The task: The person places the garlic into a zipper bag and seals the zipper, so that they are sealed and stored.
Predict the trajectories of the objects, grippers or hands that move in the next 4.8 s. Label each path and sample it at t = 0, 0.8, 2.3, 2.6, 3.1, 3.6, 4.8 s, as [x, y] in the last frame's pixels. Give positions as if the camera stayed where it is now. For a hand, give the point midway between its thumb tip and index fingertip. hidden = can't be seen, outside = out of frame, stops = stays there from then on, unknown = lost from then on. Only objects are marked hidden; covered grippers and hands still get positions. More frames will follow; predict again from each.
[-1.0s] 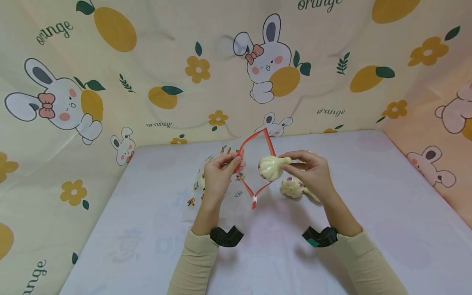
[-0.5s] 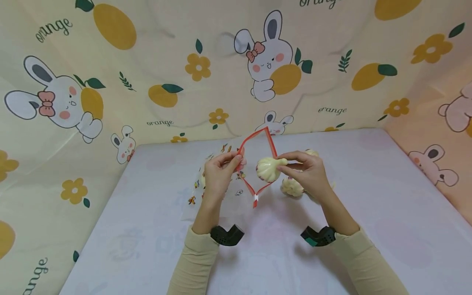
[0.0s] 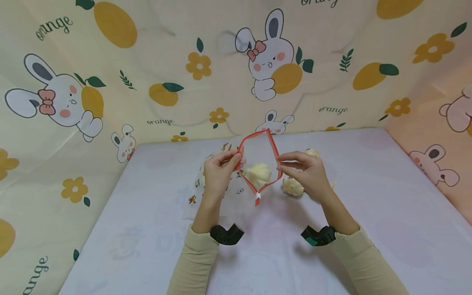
garlic bulb: [259, 174] [227, 184] hidden hidden hidden hidden hidden
right hand: [282, 163] [297, 162] [311, 174] [306, 178] [300, 182] [297, 186] [290, 188]

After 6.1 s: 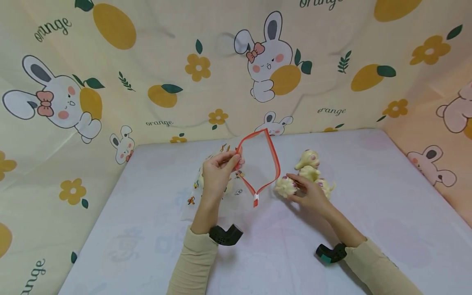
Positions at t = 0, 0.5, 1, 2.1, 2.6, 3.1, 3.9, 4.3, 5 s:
garlic bulb: [285, 187] [287, 184] [288, 180] [294, 174] [297, 170] [298, 167] [296, 161] [294, 158] [290, 154]
right hand: [292, 187] [293, 183] [295, 180] [301, 176] [305, 172] [307, 168] [304, 163] [303, 159] [299, 156]

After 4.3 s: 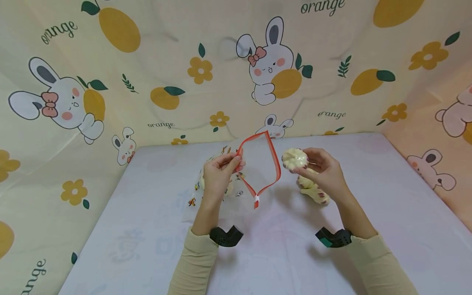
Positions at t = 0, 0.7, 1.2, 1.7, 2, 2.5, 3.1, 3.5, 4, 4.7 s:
garlic bulb: [294, 160] [291, 156] [288, 154] [284, 156] [282, 158] [276, 162] [274, 165] [272, 166] [265, 174] [235, 187]
right hand: [303, 161] [300, 158] [297, 157] [293, 158] [292, 158] [286, 162] [283, 165] [282, 165] stops

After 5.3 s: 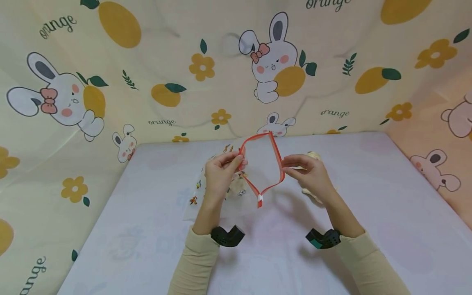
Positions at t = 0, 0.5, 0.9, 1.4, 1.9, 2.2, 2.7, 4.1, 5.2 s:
garlic bulb with purple streaks: [314, 197] [314, 197] [314, 197] [314, 197] [314, 197] [314, 197] [314, 197] [323, 193] [325, 194]
right hand: [287, 165] [296, 169] [304, 173] [314, 175] [323, 174] [328, 174] [331, 178] [328, 188] [330, 190]

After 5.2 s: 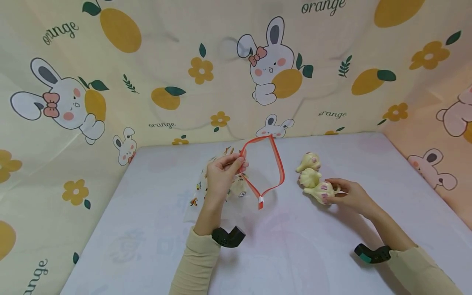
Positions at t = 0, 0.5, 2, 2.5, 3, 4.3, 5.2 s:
garlic bulb with purple streaks: [322, 193] [323, 192] [319, 185] [319, 183] [318, 180] [302, 168] [293, 165]
right hand: [328, 190] [329, 190] [327, 183] [325, 181] [324, 179] [307, 166] [299, 164]

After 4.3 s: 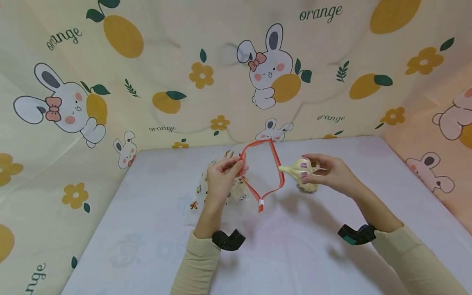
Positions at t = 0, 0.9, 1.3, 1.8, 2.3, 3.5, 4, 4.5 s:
garlic bulb with purple streaks: [301, 170] [293, 168] [289, 169] [285, 169] [282, 170] [269, 179] [258, 184] [258, 184]
right hand: [307, 169] [298, 166] [295, 167] [291, 167] [287, 169] [281, 171] [286, 171] [299, 168]

